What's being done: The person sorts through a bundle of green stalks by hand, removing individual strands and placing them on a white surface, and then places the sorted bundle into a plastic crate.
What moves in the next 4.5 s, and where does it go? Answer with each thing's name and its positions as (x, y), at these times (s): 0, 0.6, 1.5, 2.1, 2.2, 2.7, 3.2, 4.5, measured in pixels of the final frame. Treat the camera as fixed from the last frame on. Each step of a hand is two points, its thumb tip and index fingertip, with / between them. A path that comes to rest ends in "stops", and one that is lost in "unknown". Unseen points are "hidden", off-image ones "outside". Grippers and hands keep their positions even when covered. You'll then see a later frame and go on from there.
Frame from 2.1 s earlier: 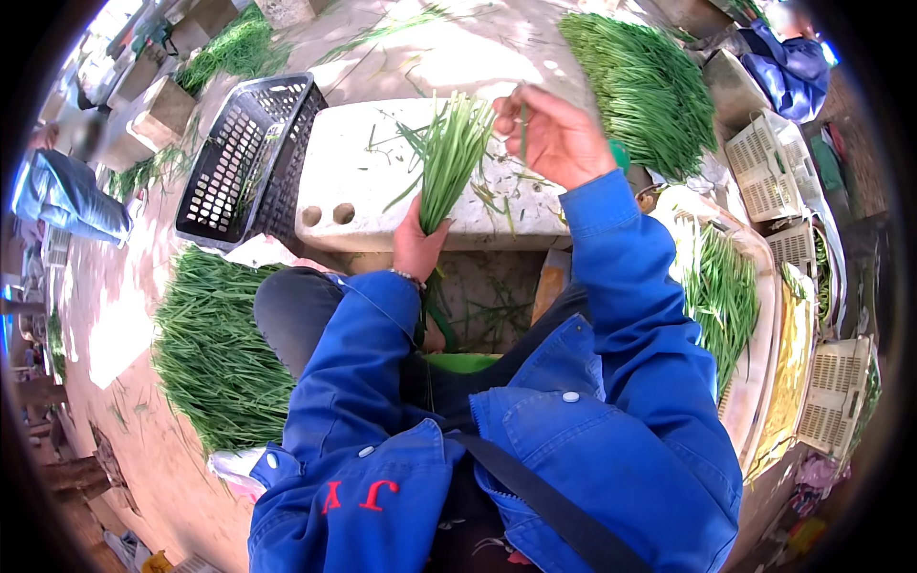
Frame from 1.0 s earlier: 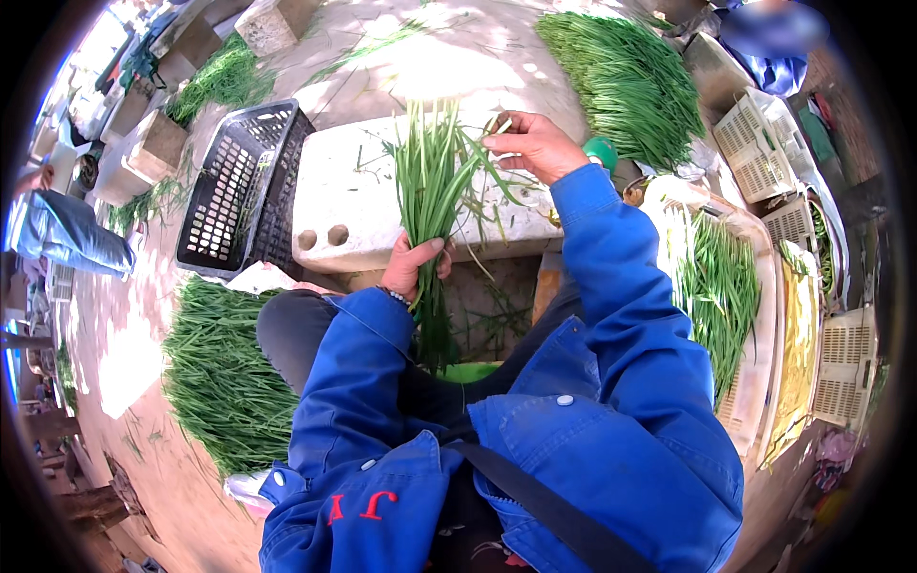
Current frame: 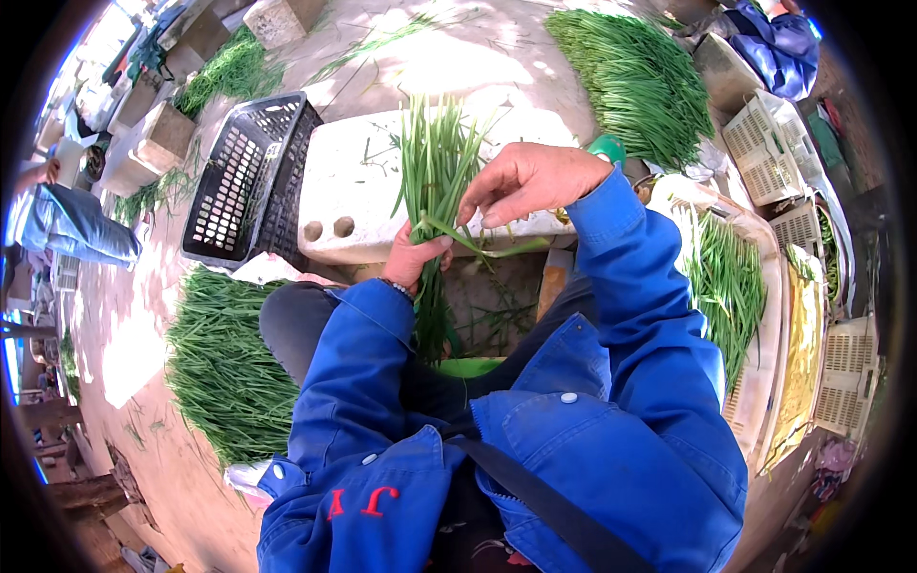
left hand: (449, 240)/(444, 221) (453, 245)/(451, 223) (432, 253)/(446, 233) (446, 248)/(452, 231) (441, 247)/(451, 233) (417, 234)/(451, 231) (410, 234)/(451, 231) (389, 222)/(434, 218)
right hand: (487, 222)/(463, 218) (477, 141)/(478, 132) (504, 99)/(510, 113) (500, 118)/(506, 122) (517, 106)/(524, 116) (490, 135)/(497, 138) (482, 143)/(494, 150) (534, 133)/(544, 131)

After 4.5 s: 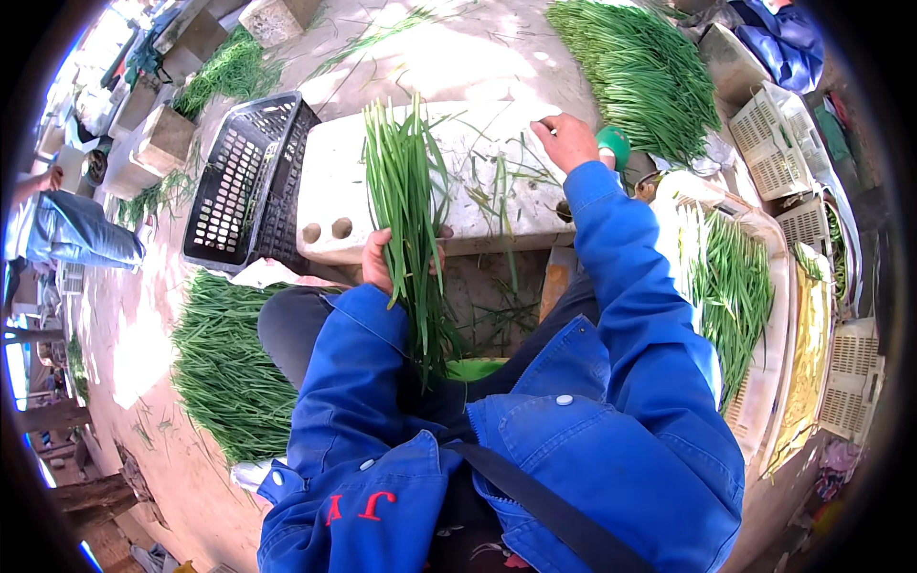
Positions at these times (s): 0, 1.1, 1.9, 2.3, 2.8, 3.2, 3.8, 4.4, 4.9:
bundle of green stalks: (410, 222) (407, 225) (442, 192) (403, 105) (386, 180) (395, 205) (418, 198) (416, 198) (402, 200)
left hand: (384, 226)/(430, 219) (383, 226)/(429, 222) (377, 214)/(397, 208) (442, 196)/(455, 185) (423, 208)/(431, 200) (414, 239)/(429, 234) (429, 248)/(441, 246) (437, 255)/(437, 250) (441, 254)/(433, 261)
right hand: (532, 128)/(543, 126) (487, 246)/(487, 223) (471, 70)/(461, 63) (530, 64)/(526, 64) (448, 215)/(455, 210) (443, 248)/(449, 249) (460, 244)/(459, 244) (453, 249)/(452, 257) (513, 151)/(508, 167)

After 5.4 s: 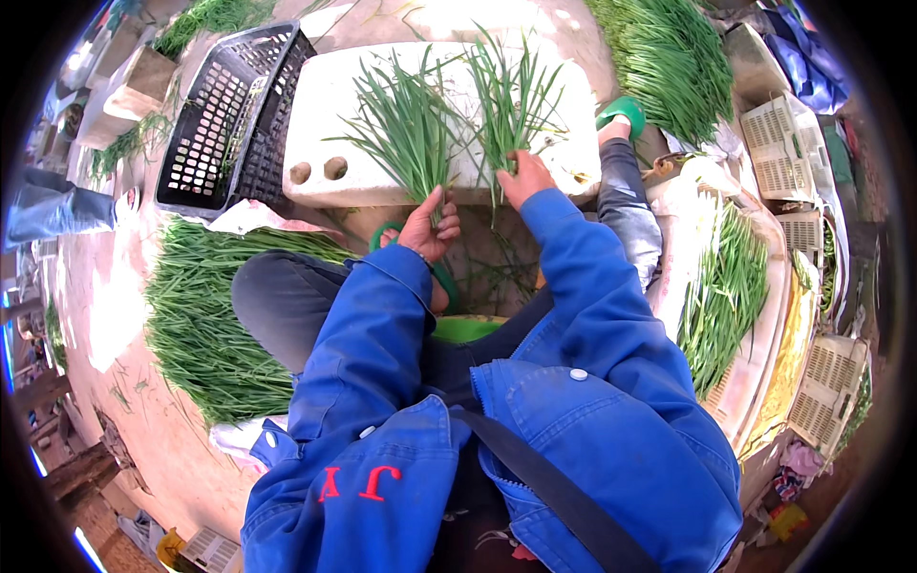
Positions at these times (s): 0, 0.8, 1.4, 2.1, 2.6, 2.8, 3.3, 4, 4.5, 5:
bundle of green stalks: (411, 138) (419, 141) (427, 141) (422, 139) (420, 135) (424, 125) (433, 141) (444, 129) (435, 152) (415, 148)
left hand: (439, 189)/(446, 195) (445, 197)/(450, 196) (435, 194)/(453, 194) (441, 201)/(454, 202) (439, 192)/(449, 193) (438, 192)/(457, 188) (450, 208)/(454, 208) (448, 195)/(469, 196) (450, 211)/(460, 214) (446, 216)/(450, 217)
right hand: (500, 170)/(514, 155) (449, 190)/(451, 188) (466, 179)/(471, 176) (452, 175)/(460, 172) (464, 248)/(460, 242) (500, 208)/(500, 199) (458, 186)/(460, 185) (490, 157)/(488, 165) (460, 196)/(462, 199) (457, 211)/(459, 213)

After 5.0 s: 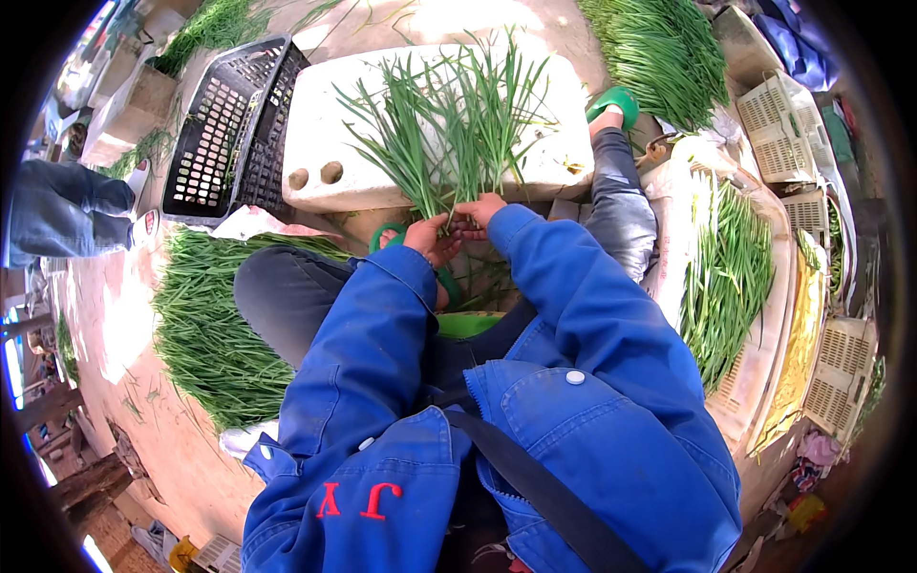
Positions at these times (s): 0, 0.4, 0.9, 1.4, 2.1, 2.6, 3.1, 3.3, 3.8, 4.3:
bundle of green stalks: (408, 150) (401, 144) (403, 136) (406, 144) (410, 151) (410, 142) (411, 140) (424, 126) (396, 143) (402, 126)
left hand: (443, 215)/(447, 216) (430, 214)/(434, 221) (421, 189)/(451, 194) (421, 198)/(450, 199) (439, 205)/(444, 210) (432, 199)/(421, 202) (394, 176)/(397, 180) (390, 195)/(392, 197) (434, 177)/(450, 161) (455, 193)/(453, 173)
right hand: (452, 209)/(454, 211) (475, 165)/(471, 173) (494, 141)/(496, 146) (453, 140)/(454, 147) (441, 199)/(436, 212) (440, 211)/(445, 220) (449, 203)/(450, 212) (465, 174)/(460, 184) (442, 222)/(435, 228) (484, 183)/(490, 189)

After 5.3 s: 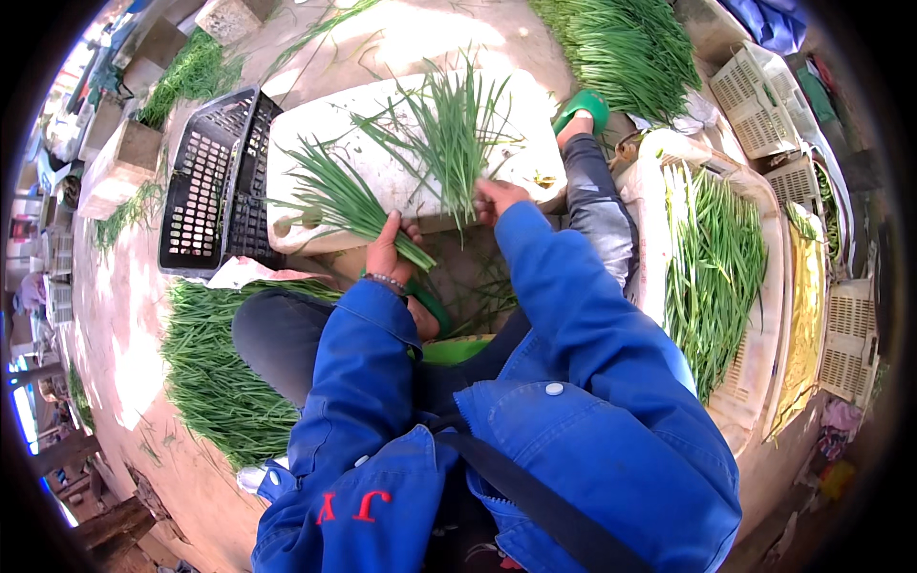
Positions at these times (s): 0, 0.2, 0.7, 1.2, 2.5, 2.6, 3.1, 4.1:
bundle of green stalks: (351, 203) (378, 195) (364, 204) (360, 205) (348, 192) (366, 197) (352, 190) (348, 195)
left hand: (393, 211)/(398, 218) (418, 215)/(424, 207) (409, 217)/(416, 212) (407, 219)/(406, 216) (393, 203)/(399, 200) (408, 207)/(414, 205) (392, 210)/(396, 206) (392, 209)/(395, 201)
right hand: (478, 178)/(474, 187) (432, 247)/(438, 240) (439, 229)/(439, 224) (455, 207)/(457, 210) (467, 189)/(483, 190) (459, 202)/(469, 201) (468, 199)/(483, 200) (466, 189)/(472, 195)

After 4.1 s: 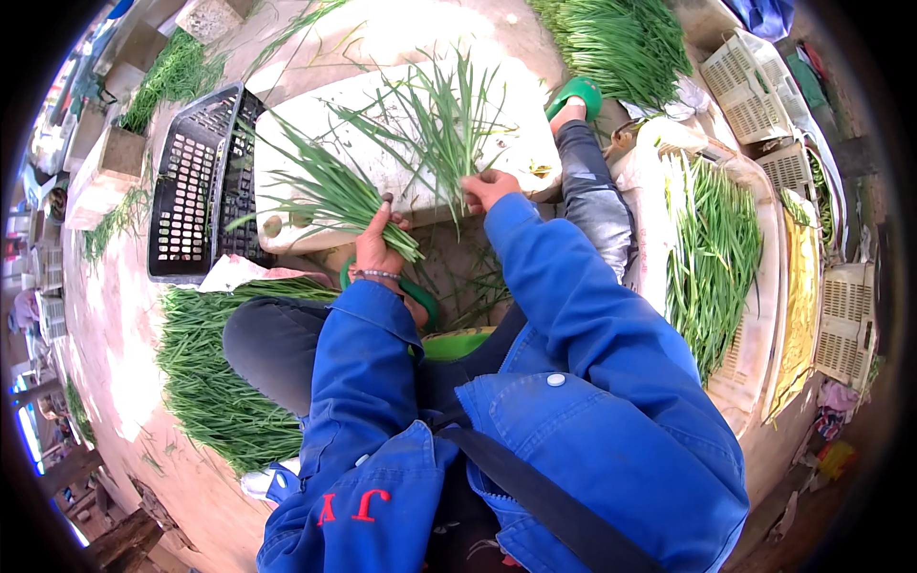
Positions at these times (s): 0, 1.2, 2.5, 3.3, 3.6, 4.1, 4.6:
bundle of green stalks: (338, 192) (369, 176) (353, 194) (367, 184) (348, 179) (377, 177) (346, 183)
small bunch of green stalks: (449, 132) (448, 135) (433, 153) hidden hidden hidden hidden
left hand: (384, 204)/(387, 196) (409, 217)/(417, 212) (395, 210)/(401, 205) (408, 215)/(402, 211) (385, 212)/(388, 209) (404, 212)/(410, 207) (384, 218)/(387, 216)
right hand: (460, 181)/(465, 187) (460, 185)/(462, 184) (441, 214)/(443, 217) (426, 235)/(432, 222) (467, 185)/(481, 187) (421, 234)/(429, 231) (440, 121)/(451, 118)

